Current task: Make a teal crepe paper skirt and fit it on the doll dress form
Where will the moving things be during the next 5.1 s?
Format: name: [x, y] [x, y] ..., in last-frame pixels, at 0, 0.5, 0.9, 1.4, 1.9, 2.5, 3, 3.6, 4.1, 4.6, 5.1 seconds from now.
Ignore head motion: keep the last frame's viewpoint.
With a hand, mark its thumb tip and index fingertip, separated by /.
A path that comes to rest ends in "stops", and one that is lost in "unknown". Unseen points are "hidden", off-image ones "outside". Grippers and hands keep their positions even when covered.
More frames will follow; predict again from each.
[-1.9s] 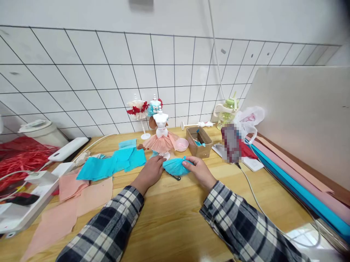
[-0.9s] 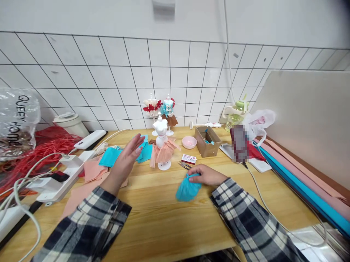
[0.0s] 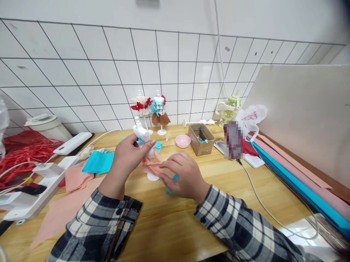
gathered teal crepe paper skirt: [171, 186] [171, 186] [171, 186] [171, 186] [171, 186] [171, 186] [171, 186] [177, 185] [164, 180] [139, 162] [143, 162]
left hand: [154, 141]/[148, 143] [155, 140]/[145, 144] [157, 142]/[150, 147] [158, 143]/[152, 148] [158, 146]/[152, 150] [155, 142]/[152, 147] [155, 144]/[148, 135] [143, 147]/[139, 139] [154, 150]/[149, 139] [155, 148]/[157, 146] [153, 146]/[154, 146]
right hand: [162, 172]/[162, 166] [149, 168]/[154, 168] [157, 160]/[160, 159] [157, 156]/[161, 156] [156, 155]/[162, 156] [156, 157]/[156, 156] [182, 156]/[185, 161] [178, 172]/[180, 171] [178, 166]/[181, 163] [156, 152]/[158, 152] [154, 154]/[156, 154]

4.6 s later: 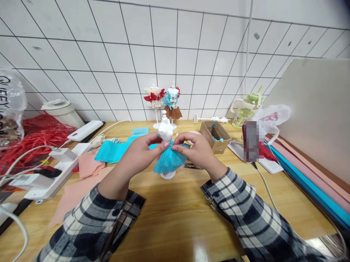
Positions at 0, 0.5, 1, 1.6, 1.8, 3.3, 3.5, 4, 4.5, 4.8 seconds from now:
white dress form with peach skirt: [167, 140] [166, 139] [166, 139] [167, 143] [167, 141] hidden [170, 140] [172, 142] [163, 133] [161, 133]
gathered teal crepe paper skirt: [169, 160] [168, 159] [168, 159] [172, 158] [172, 157] [176, 154] [178, 155] [180, 157] [174, 149] [172, 149]
left hand: [172, 143]/[172, 140] [170, 141]/[169, 140] [169, 142]/[168, 143] [168, 151]/[170, 141] [169, 152]/[169, 143] unknown
right hand: [172, 147]/[174, 147] [170, 149]/[172, 149] [169, 149]/[172, 149] [170, 147]/[173, 147] [171, 145]/[178, 145] [184, 154]/[184, 154] [186, 152]/[186, 154] [185, 153]/[185, 152] [188, 154]/[186, 158] [178, 161]/[178, 162]

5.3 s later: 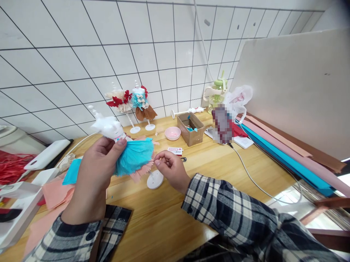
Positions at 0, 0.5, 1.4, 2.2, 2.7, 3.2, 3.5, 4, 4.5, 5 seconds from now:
white dress form with peach skirt: [124, 140] [124, 138] [124, 143] [125, 149] [134, 164] [143, 164] [144, 165] [141, 167] [140, 165] [137, 163]
gathered teal crepe paper skirt: [135, 155] [137, 153] [131, 164] [128, 166] [129, 183] [139, 183] [141, 184] [135, 187] [137, 186] [133, 187]
left hand: [127, 138]/[126, 138] [125, 140]/[125, 134] [116, 144]/[125, 134] [118, 160]/[123, 142] [128, 163]/[136, 156] [140, 159]/[147, 159] [143, 161]/[148, 162] [134, 171]/[142, 163] [147, 168]/[138, 160] [144, 169]/[135, 158]
right hand: [155, 162]/[156, 163] [152, 165]/[154, 170] [160, 152]/[162, 162] [156, 175]/[150, 169] [159, 156]/[158, 154] [150, 167]/[153, 167] [151, 167]/[158, 169] [158, 166]/[160, 163] [157, 169]/[155, 170] [157, 172]/[154, 167]

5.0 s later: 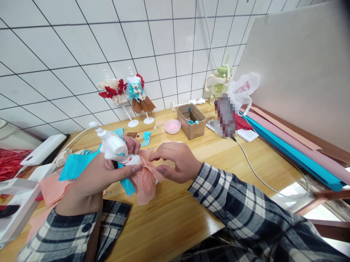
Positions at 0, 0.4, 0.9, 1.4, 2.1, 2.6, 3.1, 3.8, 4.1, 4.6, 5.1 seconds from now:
white dress form with peach skirt: [132, 160] [121, 157] [121, 151] [131, 158] [133, 159] [126, 149] [130, 140] [96, 143] [92, 142] [117, 138] [127, 139]
gathered teal crepe paper skirt: [127, 186] [117, 179] [109, 167] [114, 168] [114, 168] [117, 163] [127, 155] [89, 163] [84, 164] [119, 153] [130, 154]
left hand: [140, 166]/[129, 154] [117, 159]/[115, 144] [118, 141]/[122, 134] [126, 138]/[132, 136] [126, 140]/[130, 135] [122, 138]/[112, 127] [116, 135]/[117, 126] [69, 134]/[86, 123] [66, 134]/[82, 124] [107, 133]/[102, 125] [117, 136]/[115, 126]
right hand: [154, 169]/[151, 163] [156, 170]/[145, 169] [146, 185]/[146, 166] [156, 178]/[129, 172] [147, 199]/[127, 180] [152, 181]/[137, 171] [151, 169]/[149, 140] [144, 192]/[122, 184] [144, 192]/[123, 191] [153, 180]/[150, 177] [156, 184]/[144, 177]

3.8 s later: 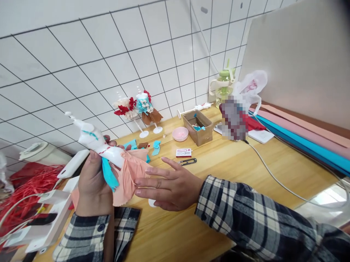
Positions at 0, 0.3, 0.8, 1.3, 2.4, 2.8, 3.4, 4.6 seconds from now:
white dress form with peach skirt: [114, 156] [111, 156] [131, 149] [139, 150] [153, 134] [155, 139] [132, 142] [150, 145]
gathered teal crepe paper skirt: [109, 175] [105, 176] [134, 164] [143, 164] [157, 144] [159, 151] [148, 152] [163, 153]
left hand: [93, 152]/[106, 140] [91, 153]/[103, 141] [122, 147]/[118, 140] [131, 149]/[128, 140] [148, 168]/[150, 170] [132, 159]/[127, 139] [137, 141]/[132, 139] [155, 145]/[147, 141]
right hand: [157, 201]/[137, 193] [157, 200]/[138, 200] [165, 188]/[163, 185] [168, 192]/[157, 185] [168, 171]/[166, 164] [177, 166]/[177, 170] [174, 153]/[173, 158] [168, 155]/[168, 152]

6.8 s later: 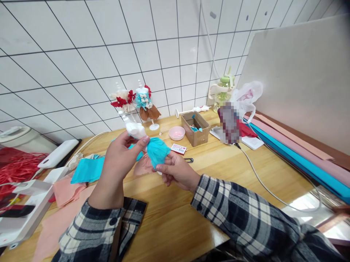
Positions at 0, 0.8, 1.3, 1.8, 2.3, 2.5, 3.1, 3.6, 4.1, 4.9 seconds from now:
white dress form with peach skirt: [146, 141] [141, 140] [142, 141] [145, 141] [146, 141] [144, 140] [148, 135] [148, 135] [157, 126] [150, 125]
gathered teal crepe paper skirt: [157, 151] [148, 156] [144, 158] [149, 158] [151, 158] [147, 156] [156, 150] [152, 147] [159, 136] [151, 134]
right hand: [156, 167]/[157, 161] [154, 196]/[144, 191] [165, 161]/[161, 146] [161, 159]/[163, 162] [162, 162]/[162, 159] [163, 160]/[162, 160] [160, 175]/[159, 172] [158, 174]/[155, 164] [161, 163]/[160, 157] [154, 168]/[153, 155]

